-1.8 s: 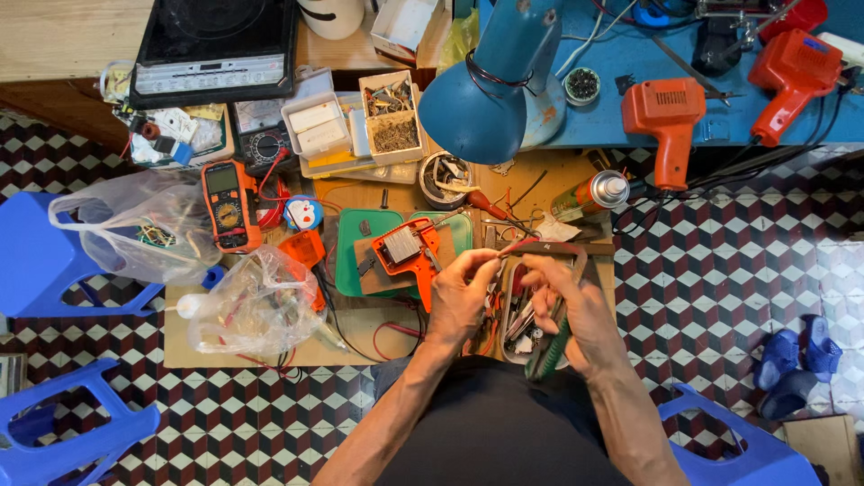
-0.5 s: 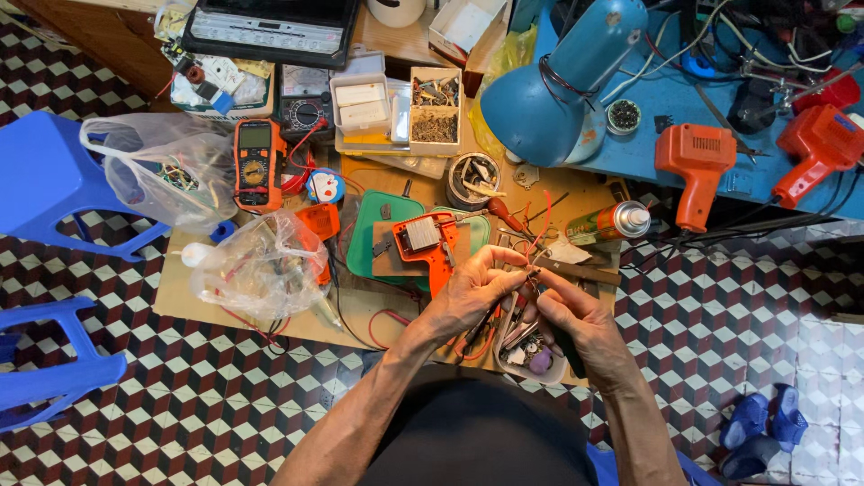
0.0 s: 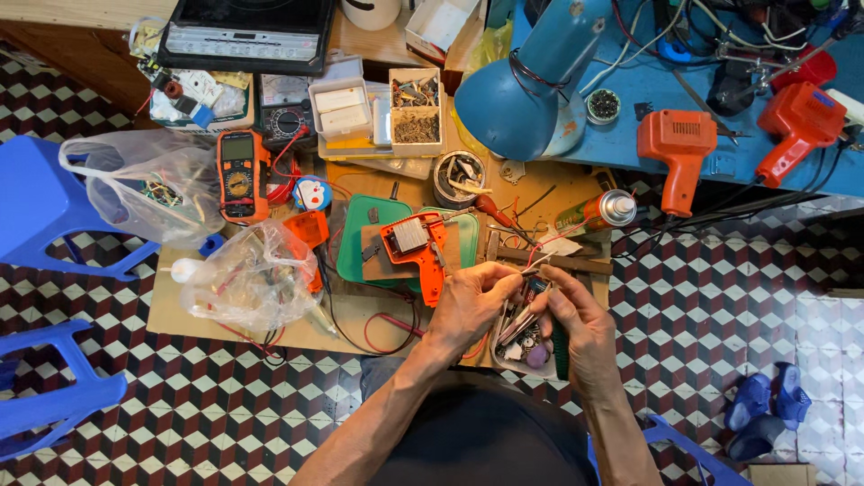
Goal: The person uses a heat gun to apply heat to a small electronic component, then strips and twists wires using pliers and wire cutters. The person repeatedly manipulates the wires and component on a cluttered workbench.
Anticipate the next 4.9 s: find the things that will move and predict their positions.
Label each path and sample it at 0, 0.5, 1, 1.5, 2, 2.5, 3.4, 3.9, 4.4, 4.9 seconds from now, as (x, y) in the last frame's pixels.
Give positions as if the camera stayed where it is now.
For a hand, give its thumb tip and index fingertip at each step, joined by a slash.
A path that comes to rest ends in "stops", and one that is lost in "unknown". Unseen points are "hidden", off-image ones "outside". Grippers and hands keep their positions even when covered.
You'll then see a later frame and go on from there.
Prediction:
green-handled utility knife: (559, 346) (560, 346) (555, 349) (556, 342) (557, 335) (558, 327) (593, 355) (545, 327) (533, 347) (533, 347)
thin red wire: (532, 265) (537, 277) (540, 267) (550, 268) (523, 277) (522, 292) (468, 248) hidden hidden hidden
left hand: (517, 277)/(523, 279) (521, 283)/(532, 292) (524, 282)/(529, 282) (537, 280)/(536, 282) (516, 292)/(522, 287) (507, 311)/(511, 304) (460, 255)/(469, 251) (412, 273)/(419, 273) (389, 284)/(390, 284) (371, 297)/(373, 293)
right hand: (555, 296)/(543, 270) (550, 299)/(533, 271) (539, 311)/(539, 277) (546, 304)/(545, 279) (613, 306)/(609, 302) (531, 256)/(519, 264) (583, 295)/(574, 302) (547, 309)/(561, 301) (489, 354)/(497, 359) (551, 357)/(564, 353)

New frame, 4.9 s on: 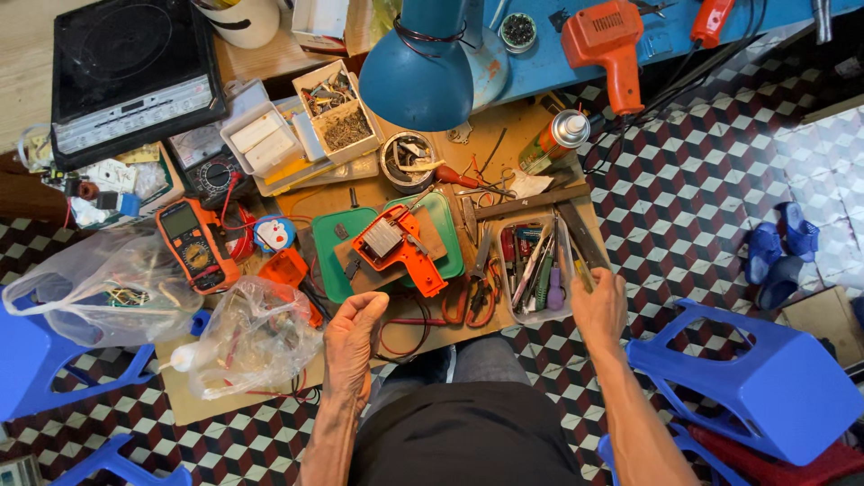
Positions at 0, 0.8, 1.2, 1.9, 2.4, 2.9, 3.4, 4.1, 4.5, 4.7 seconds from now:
yellow-handled pliers: (582, 269) (582, 269) (582, 269) (582, 269) (582, 269) (582, 269) (605, 251) (478, 211) (469, 207) (471, 206)
clear plastic tool box: (536, 270) (543, 294) (551, 286) stops
left hand: (379, 300)/(379, 295) (429, 300)/(436, 296) (465, 225)/(482, 220) (454, 188)/(460, 184) (452, 195)/(454, 194) (469, 203)/(475, 204) (462, 193)/(467, 198) (426, 180)/(430, 178) stops
right hand: (573, 281)/(584, 272) (576, 315)/(573, 305) (589, 259)/(592, 256) (579, 271)/(579, 272) (577, 273)/(582, 269) (579, 268)/(588, 261) (619, 262)/(624, 258) (473, 210)/(475, 197) (466, 213)/(463, 167) (466, 211)/(462, 161)

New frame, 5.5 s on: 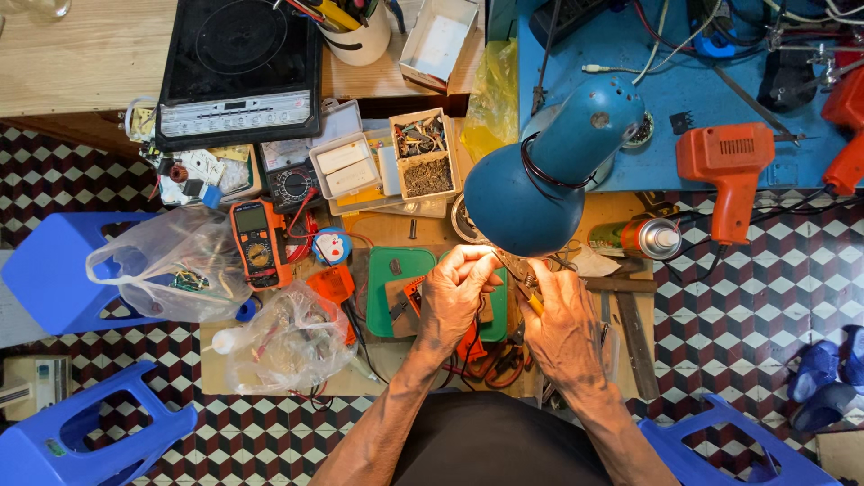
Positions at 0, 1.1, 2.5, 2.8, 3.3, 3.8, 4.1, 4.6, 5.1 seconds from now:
yellow-handled pliers: (528, 292) (532, 287) (663, 332) (657, 361) (589, 350) (594, 355) (594, 355) (592, 358) (580, 348)
thin red wire: (494, 252) (494, 253) hidden (560, 313) (563, 311) (561, 312) (560, 311) (561, 311) (552, 312)
left hand: (491, 260)/(495, 253) (495, 265)/(495, 258) (553, 339)/(549, 342) (550, 319)/(556, 320) (559, 317)/(557, 318) (559, 319)/(560, 317) (559, 320)/(561, 317) (559, 320)/(561, 316) (548, 317)/(547, 314)
right hand: (519, 299)/(534, 259) (535, 294)/(544, 287) (644, 321)/(631, 335) (634, 355)/(619, 361) (580, 358)/(587, 328) (574, 355)/(592, 325) (570, 354)/(588, 326) (566, 354)/(586, 329) (577, 351)/(578, 330)

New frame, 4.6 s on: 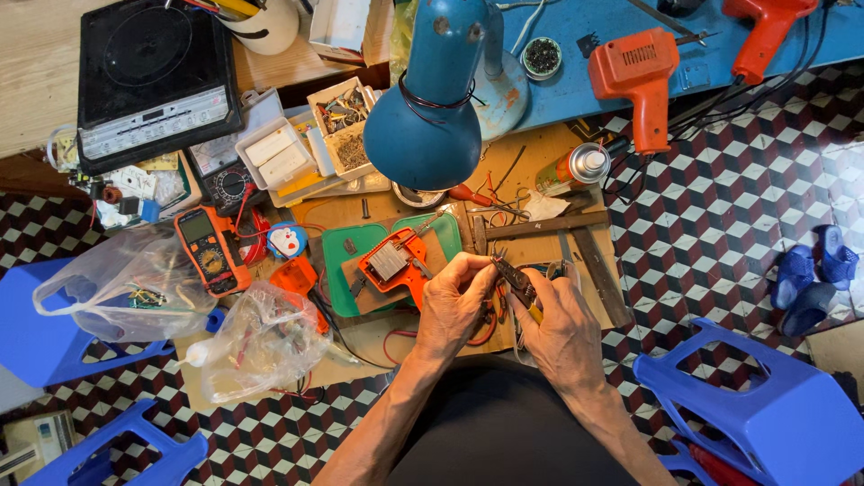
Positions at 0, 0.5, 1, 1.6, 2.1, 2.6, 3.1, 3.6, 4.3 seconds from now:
yellow-handled pliers: (528, 298) (521, 294) (536, 294) (677, 312) (546, 306) (539, 331) (539, 331) (539, 331) (545, 319)
thin red wire: (494, 261) (487, 264) (509, 262) (467, 270) (463, 272) (458, 274) (453, 267) (455, 256) (418, 251)
left hand: (493, 269)/(496, 266) (483, 269)/(484, 267) (506, 267)/(502, 270) (455, 276)/(470, 276) (442, 272)/(460, 261) (438, 249)/(448, 243) (435, 240)/(441, 238) (437, 235)/(448, 224) (402, 263)/(412, 252)
right hand: (510, 303)/(525, 275) (526, 300)/(522, 279) (523, 293)/(530, 291) (657, 308)/(653, 323) (543, 314)/(562, 311) (453, 301)/(456, 282) (458, 292)/(453, 294) (451, 283)/(450, 284) (567, 315)/(569, 307)

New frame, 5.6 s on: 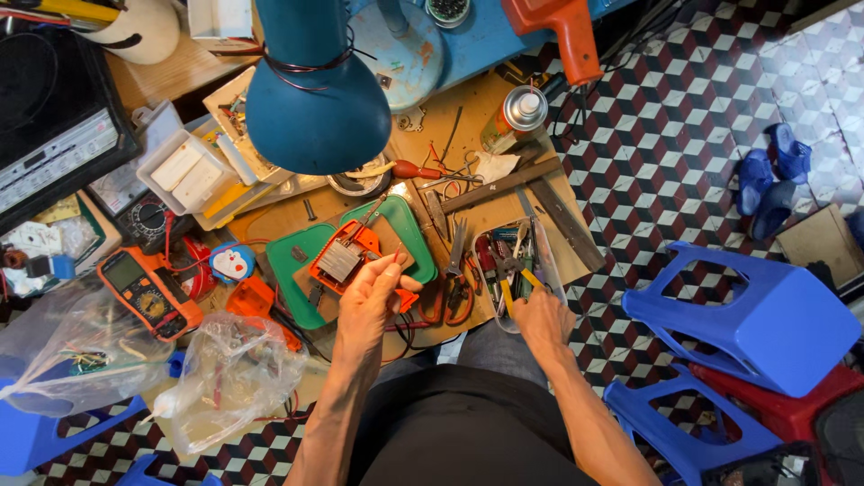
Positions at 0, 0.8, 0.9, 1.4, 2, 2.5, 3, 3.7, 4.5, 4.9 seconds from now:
green-handled utility knife: hidden (483, 277) (473, 265) (420, 284) (387, 271) (392, 268) (397, 272) stops
yellow-handled pliers: (514, 275) (473, 310) (473, 310) (473, 310) hidden hidden hidden hidden hidden hidden
thin red wire: (398, 257) (381, 221) (376, 217) (372, 212) (374, 215) stops
left hand: (392, 266)/(403, 256) (373, 230)/(388, 222) (368, 228)/(381, 220) (365, 220)/(373, 214) (365, 220)/(369, 217) (367, 220)/(372, 215) (369, 218)/(374, 216) (367, 220)/(374, 216) (367, 220)/(378, 217) (366, 219)/(381, 218)
right hand: (521, 299)/(534, 301) (500, 283)/(484, 258) (496, 252)/(484, 225) (431, 238)/(422, 211) (389, 230)/(375, 215) (402, 223)/(380, 209) (401, 225)/(385, 213) (406, 222)/(388, 206) (400, 230)/(384, 218) (407, 224)/(386, 215)

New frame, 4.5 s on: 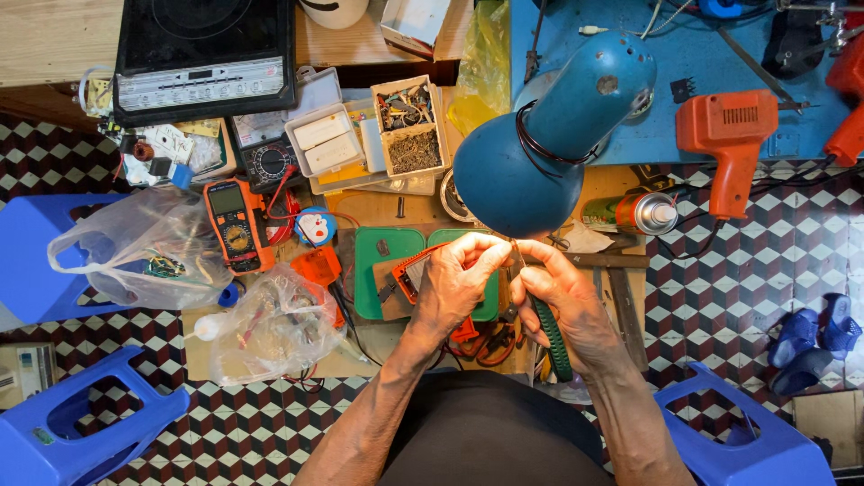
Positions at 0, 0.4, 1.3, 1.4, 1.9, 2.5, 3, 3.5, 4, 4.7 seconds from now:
green-handled utility knife: (549, 328) (554, 328) (551, 327) (551, 327) (559, 327) (531, 363) (549, 364) (543, 361) (550, 362) (552, 359)
thin red wire: (513, 247) (515, 247) (514, 245) (514, 244) (520, 248) (500, 265) (514, 259) (511, 265) (516, 266) (524, 292)
left hand: (503, 249)/(507, 248) (502, 247)/(509, 249) (502, 246)/(513, 253) (502, 247)/(512, 254) (507, 250)/(518, 256) (483, 223)/(499, 220) (520, 287)/(536, 282) (518, 301)/(525, 282) (515, 300)/(523, 289) (519, 300)/(511, 292)
right hand: (533, 273)/(513, 251) (542, 270)/(517, 250) (537, 271)/(516, 248) (537, 271)/(516, 246) (553, 268)/(521, 243) (509, 304)/(504, 301) (545, 300)/(532, 301) (536, 300)/(521, 297) (542, 303)/(531, 303) (548, 299)/(537, 303)

